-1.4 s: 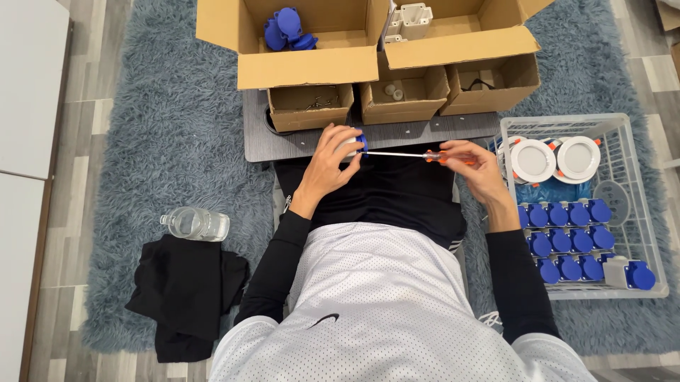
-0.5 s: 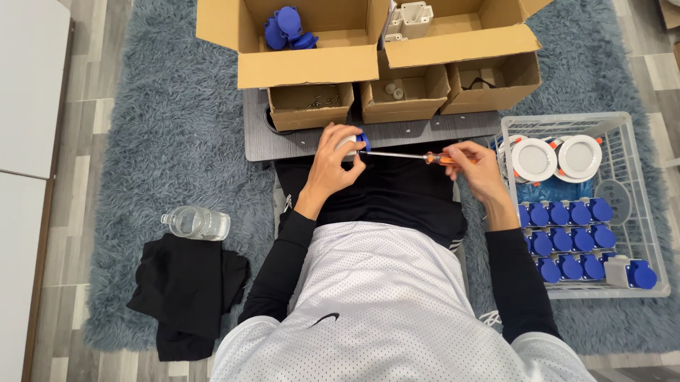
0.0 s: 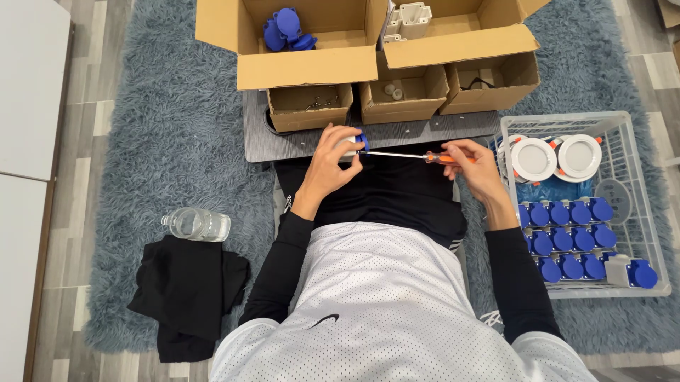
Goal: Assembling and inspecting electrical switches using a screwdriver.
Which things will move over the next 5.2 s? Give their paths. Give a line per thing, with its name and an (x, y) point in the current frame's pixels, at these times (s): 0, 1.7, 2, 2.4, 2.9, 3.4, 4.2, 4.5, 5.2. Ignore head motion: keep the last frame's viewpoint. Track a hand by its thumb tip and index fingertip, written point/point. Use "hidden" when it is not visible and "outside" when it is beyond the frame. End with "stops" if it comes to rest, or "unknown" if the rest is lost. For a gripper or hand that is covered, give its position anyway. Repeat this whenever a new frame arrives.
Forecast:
orange-handled screwdriver: (423, 157) (378, 200) (375, 203) (376, 205) (376, 205) (384, 205) (384, 203) (385, 204) (396, 206)
blue capped socket insert with black back: (362, 142) (360, 142) (360, 142) (360, 142) (360, 142) (360, 142) (361, 142) (357, 138) (379, 158)
left hand: (358, 156)/(364, 146) (329, 153)/(329, 163) (342, 360)/outside (386, 374)/outside outside (415, 264)/(415, 235) (354, 162)/(368, 141) (357, 159)/(367, 132) (390, 173)/(388, 153)
right hand: (451, 146)/(446, 143) (398, 196)/(396, 188) (395, 208)/(392, 199) (397, 210)/(395, 201) (397, 209)/(395, 200) (397, 209)/(395, 198) (403, 210)/(398, 199) (404, 205)/(398, 194) (414, 155)/(411, 142)

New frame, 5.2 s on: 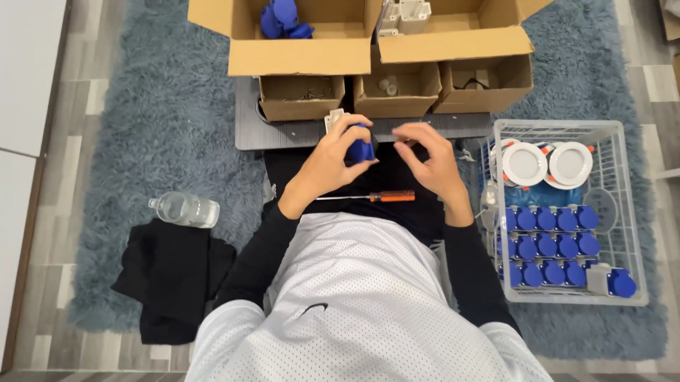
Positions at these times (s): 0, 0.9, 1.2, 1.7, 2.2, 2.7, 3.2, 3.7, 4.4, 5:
blue capped socket insert with black back: (359, 147) (355, 148) (338, 161) (312, 159) (286, 159) (301, 168) (301, 174) (303, 177) (303, 175) (301, 172)
left hand: (371, 163)/(368, 143) (376, 159)/(357, 142) (342, 165)/(327, 147) (290, 154)/(307, 141) (269, 151)/(291, 139) (301, 155)/(310, 155) (308, 160)/(314, 164) (311, 160)/(314, 172) (311, 159)/(313, 170) (308, 157)/(309, 168)
right hand: (395, 146)/(392, 133) (479, 91)/(469, 94) (497, 79)/(499, 64) (389, 209)/(392, 196) (398, 213)/(398, 203) (400, 205)/(398, 192) (391, 209)/(391, 197) (387, 210)/(385, 198) stops

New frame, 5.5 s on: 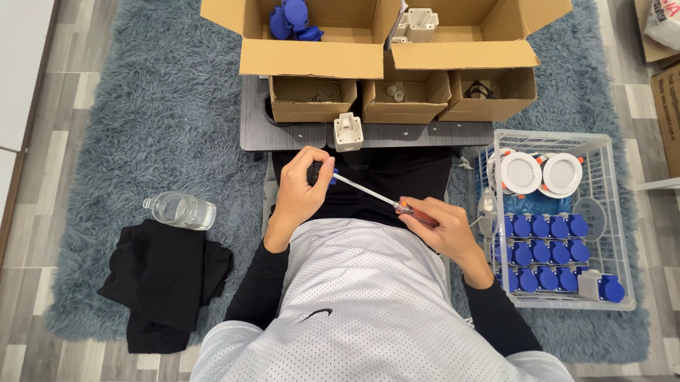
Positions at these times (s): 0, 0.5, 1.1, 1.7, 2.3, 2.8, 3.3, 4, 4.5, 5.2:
orange-handled screwdriver: (392, 203) (392, 203) (377, 213) (378, 209) (377, 211) (380, 207) (372, 215) (364, 218) stops
blue capped socket insert with black back: (321, 173) (320, 173) (316, 177) (315, 175) (312, 175) (317, 173) (316, 173) (303, 175) stops
left hand: (332, 159)/(330, 169) (331, 159)/(329, 169) (333, 160)/(326, 178) (330, 155)/(324, 175) (326, 155)/(322, 173) (334, 157)/(325, 174) (331, 153)/(325, 174) (323, 157)/(317, 176) (323, 160)/(314, 178) (314, 153)/(310, 176)
right hand: (404, 215)/(402, 200) (404, 216)/(402, 201) (393, 223)/(383, 216) (384, 221)/(381, 207) (388, 223)/(381, 211) (388, 220)/(386, 205) (385, 224)/(374, 223) (379, 228)/(367, 222) (376, 229)/(373, 214) (372, 227)/(365, 215)

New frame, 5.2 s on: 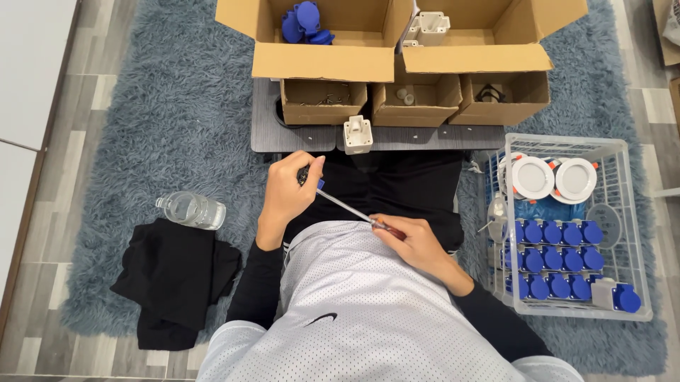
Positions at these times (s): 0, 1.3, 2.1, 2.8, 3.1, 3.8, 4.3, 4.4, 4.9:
orange-handled screwdriver: (368, 219) (369, 203) (372, 204) (379, 209) stops
blue capped socket insert with black back: (308, 177) (293, 157) (331, 170) (362, 188) (363, 193) (366, 205) (362, 205) (363, 203) (363, 197)
left hand: (322, 156)/(317, 178) (321, 162)/(300, 142) (329, 158)/(344, 152) (352, 167)/(373, 170) (352, 169)/(373, 178) (356, 180)/(379, 212) (356, 176)/(382, 189) (356, 175)/(381, 188) (356, 176)/(377, 182)
right hand: (378, 230)/(372, 218) (385, 215)/(380, 201) (390, 213)/(385, 202) (351, 208)/(360, 164) (352, 208)/(361, 170) (393, 192)/(376, 194) (352, 220)/(363, 185) (353, 215)/(364, 182) (354, 209)/(368, 178)

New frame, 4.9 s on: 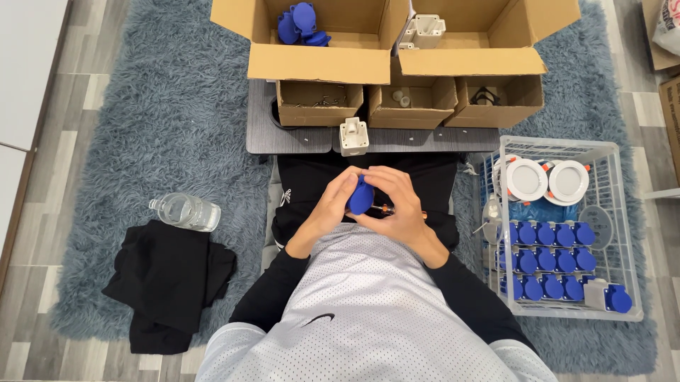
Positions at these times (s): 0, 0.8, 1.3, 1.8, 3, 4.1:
blue capped socket insert with black back: (360, 196) (360, 199) (349, 182) (355, 178) (362, 180) (363, 184)
left hand: (353, 175)/(374, 181) (350, 173)/(372, 182) (339, 171)/(359, 161) (366, 192)/(367, 160) (366, 196)/(363, 163) (369, 199)/(366, 170)
right hand: (350, 208)/(365, 177) (351, 215)/(363, 182) (354, 198)/(367, 166) (370, 190)/(372, 160) (373, 192)/(372, 164) (375, 190)/(372, 166)

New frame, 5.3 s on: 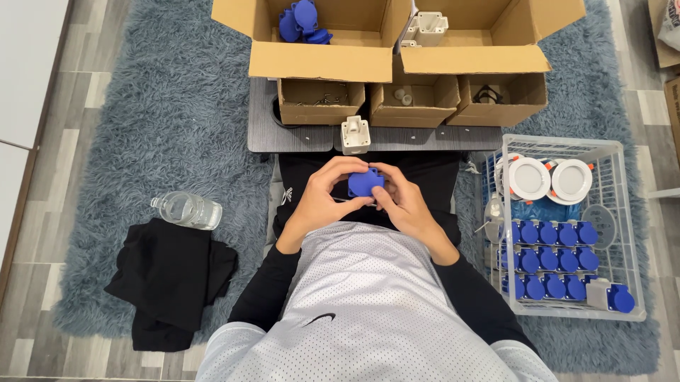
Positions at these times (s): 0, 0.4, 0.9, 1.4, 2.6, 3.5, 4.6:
blue capped socket insert with black back: (364, 183) (364, 182) (366, 182) (351, 150) (367, 45) stops
white square socket housing: (356, 134) (356, 134) (356, 134) (356, 134) (363, 139) (368, 146) (369, 150)
left hand: (372, 199)/(369, 168) (362, 185)/(366, 161) (370, 197)/(369, 169) (357, 143)/(353, 127) (370, 156)/(358, 119) (385, 158)/(367, 135) (388, 159)/(371, 133)
right hand: (377, 189)/(373, 164) (373, 192)/(372, 171) (380, 188)/(376, 165) (391, 175)/(384, 161) (384, 141)/(383, 138) (374, 139)/(370, 137) (372, 139)/(367, 137)

